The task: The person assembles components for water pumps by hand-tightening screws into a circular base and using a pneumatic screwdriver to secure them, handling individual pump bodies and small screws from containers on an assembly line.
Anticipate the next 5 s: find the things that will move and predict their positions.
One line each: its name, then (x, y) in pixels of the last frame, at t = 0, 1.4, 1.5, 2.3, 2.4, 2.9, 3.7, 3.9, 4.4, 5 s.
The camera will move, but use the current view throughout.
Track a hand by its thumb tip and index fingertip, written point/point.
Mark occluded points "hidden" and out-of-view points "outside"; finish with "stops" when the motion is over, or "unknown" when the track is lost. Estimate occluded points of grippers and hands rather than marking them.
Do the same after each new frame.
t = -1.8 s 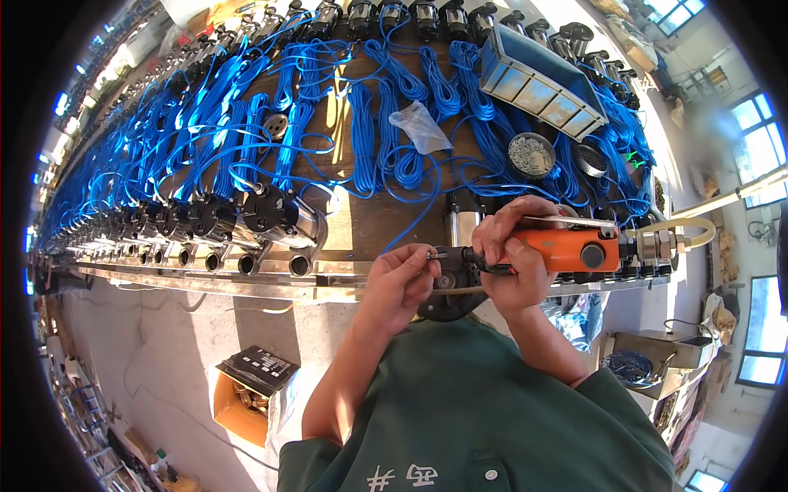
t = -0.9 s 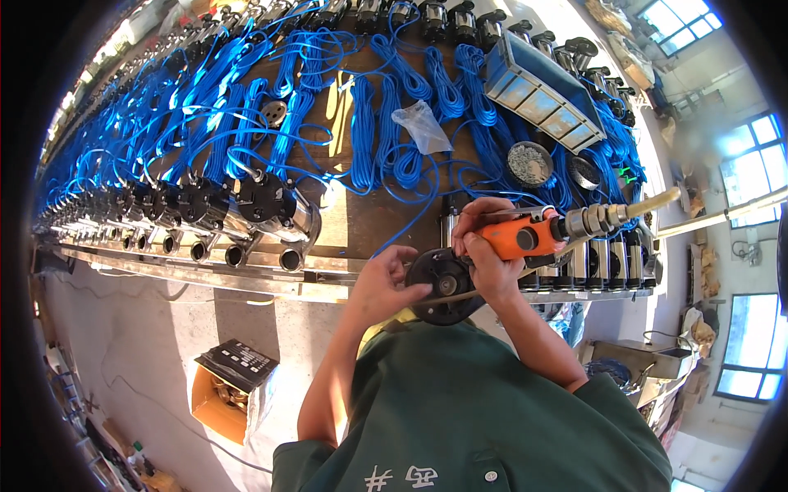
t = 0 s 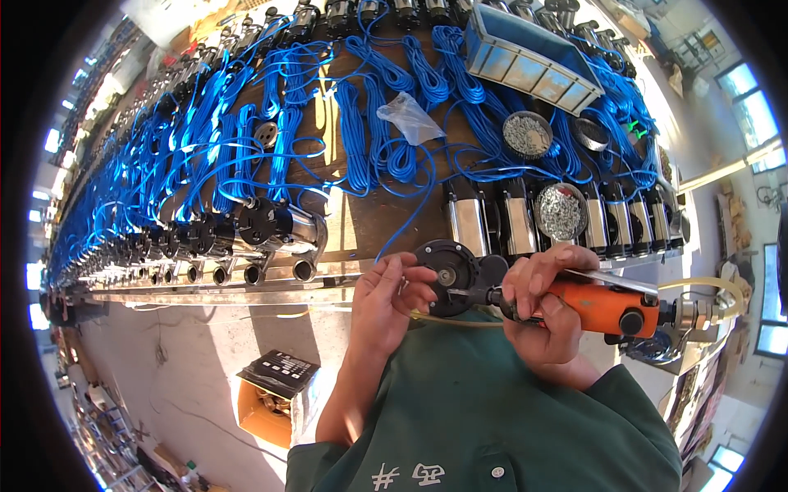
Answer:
orange pneumatic screwdriver: (591, 307) (588, 293) (587, 293) (585, 295) (578, 298) (540, 312) (538, 294) (551, 294) (546, 271) (539, 272)
left hand: (391, 260)/(413, 258) (438, 282)/(455, 277) (437, 282)/(455, 278) (455, 292)/(461, 299) (463, 306)/(465, 301) (455, 309)/(433, 296) (387, 296)/(384, 283) (371, 293)/(378, 280) (396, 280)/(411, 289) (404, 273)/(422, 287)
right hand: (541, 295)/(575, 251) (540, 292)/(554, 249) (536, 291)/(556, 249) (539, 298)/(552, 261) (528, 297)/(543, 268) (494, 308)/(493, 287) (492, 293)/(492, 268) (500, 290)/(503, 264) (479, 281)/(500, 239) (474, 278)/(492, 243)

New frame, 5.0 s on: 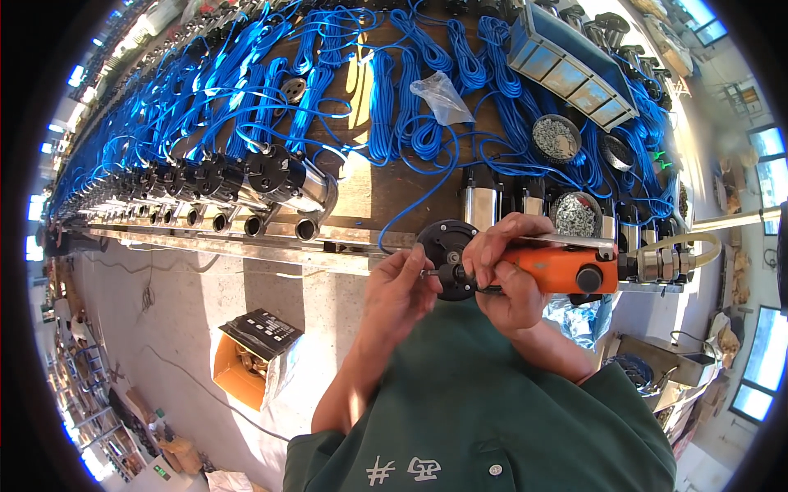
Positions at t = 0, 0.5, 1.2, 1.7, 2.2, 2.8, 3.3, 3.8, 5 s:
orange pneumatic screwdriver: (558, 268) (540, 243) (493, 249) (575, 272) (631, 288) (593, 284) (562, 289) (545, 321) (606, 313)
steel pump with black base and blue cord: (449, 257) (449, 257) (440, 264) (461, 258) (461, 258) (461, 258) (459, 264) (477, 263) (477, 263)
left hand: (413, 246)/(428, 265) (382, 259)/(392, 251) (438, 272)/(416, 258) (420, 241)/(418, 238) (482, 264)/(483, 260) (473, 271)/(475, 251) (458, 274)/(447, 225) (539, 204)/(543, 200) (455, 123)/(448, 120)
right hand: (489, 262)/(516, 227) (482, 239)/(494, 203) (438, 247)/(433, 223) (527, 260)/(543, 224) (598, 277)/(616, 244) (554, 268)/(576, 243) (516, 268)/(520, 250) (518, 297)/(531, 274) (584, 300)/(595, 285)

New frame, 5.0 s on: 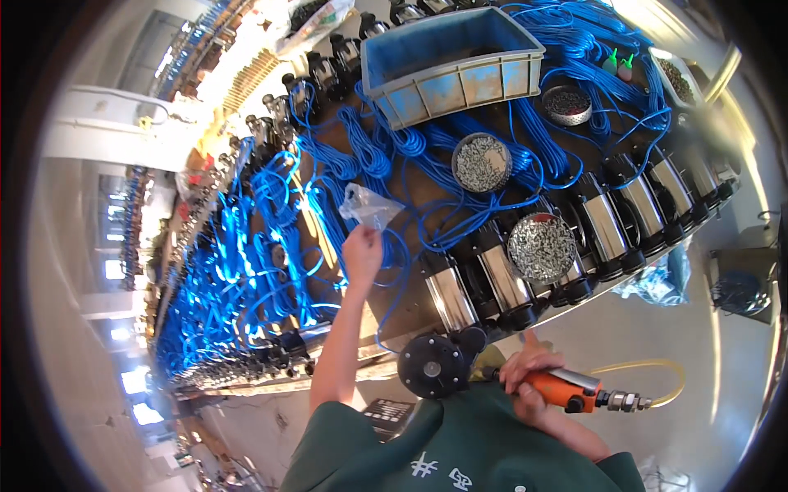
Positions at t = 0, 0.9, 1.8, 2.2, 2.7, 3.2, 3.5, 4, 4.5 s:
orange pneumatic screwdriver: (558, 389) hidden hidden outside (652, 461) (665, 434) (639, 409) (570, 411) (596, 376)
round steel strainer cover: hidden (384, 451) (354, 449) (351, 487) (598, 126) (570, 236) (386, 366) (417, 377) (435, 374)
round steel strainer cover: hidden hidden hidden (329, 443) (595, 161) (554, 149) stops
left hand: (379, 234)/(375, 233) (390, 443)/(390, 449) (367, 448)/(363, 448) (357, 481)/(343, 465) (572, 163)/(586, 154) (529, 245)/(527, 210) (364, 370)/(367, 362) (445, 382)/(413, 348) (449, 397)/(434, 349)
right hand: (521, 386)/(533, 364) (326, 430)/(326, 419) (327, 473)/(323, 461) outside (627, 463)/(644, 442) (644, 436)/(656, 411) (621, 412)/(622, 385) (543, 413)/(545, 384) (571, 377)/(570, 348)

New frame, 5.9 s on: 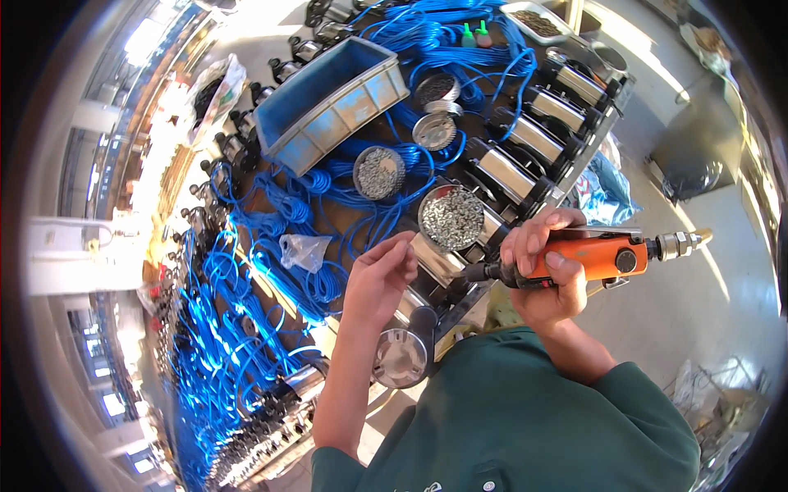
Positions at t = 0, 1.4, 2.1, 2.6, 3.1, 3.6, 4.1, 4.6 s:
orange pneumatic screwdriver: (585, 257) (443, 295) (421, 312) (430, 318) (391, 352) (405, 343) (394, 342) (395, 352)
steel pump with black base and blue cord: (406, 347) (398, 355) (398, 356) (392, 360) stops
left hand: (400, 246)/(410, 233) (390, 370)/(361, 360) (399, 371)/(381, 363) (362, 393)/(358, 380) (360, 395)/(370, 390) (368, 381)/(380, 377) (344, 382)/(354, 371) (361, 383)/(370, 380)
right hand: (557, 261)/(554, 219) (410, 313)/(400, 290) (392, 332)/(376, 319) (395, 339)/(376, 317) (376, 375)/(351, 350) (377, 362)/(362, 343) (371, 360)/(355, 348) (371, 368)/(343, 348)

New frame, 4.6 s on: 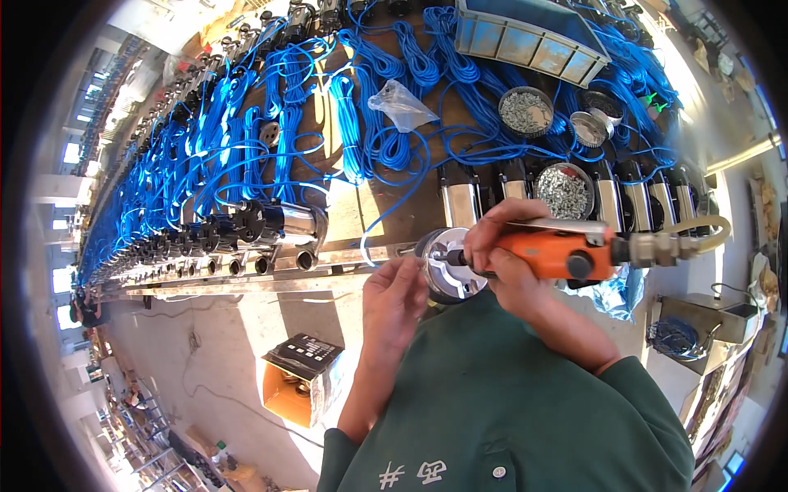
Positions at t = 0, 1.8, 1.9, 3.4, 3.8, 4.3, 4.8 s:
orange pneumatic screwdriver: (550, 253) (566, 315) (568, 314) (439, 320) (411, 334) (432, 364) (485, 198)
steel pump with black base and blue cord: (451, 264) (450, 264) (452, 261) (403, 256) (398, 257) (401, 253) (377, 263)
round steel strainer cover: (453, 264) (448, 262) (450, 258) (405, 258) (397, 259) (401, 257) (366, 274)
left hand: (407, 262)/(417, 266) (471, 300)/(494, 241) (472, 300)/(495, 242) (428, 282)/(417, 234) (426, 274)/(415, 236) (431, 279)/(413, 233) (401, 295)/(365, 236)
right hand: (489, 251)/(493, 208) (526, 298)/(541, 255) (528, 299)/(544, 258) (430, 308)/(430, 263) (406, 312)/(396, 297) (417, 328)/(414, 289) (503, 184)/(490, 190)

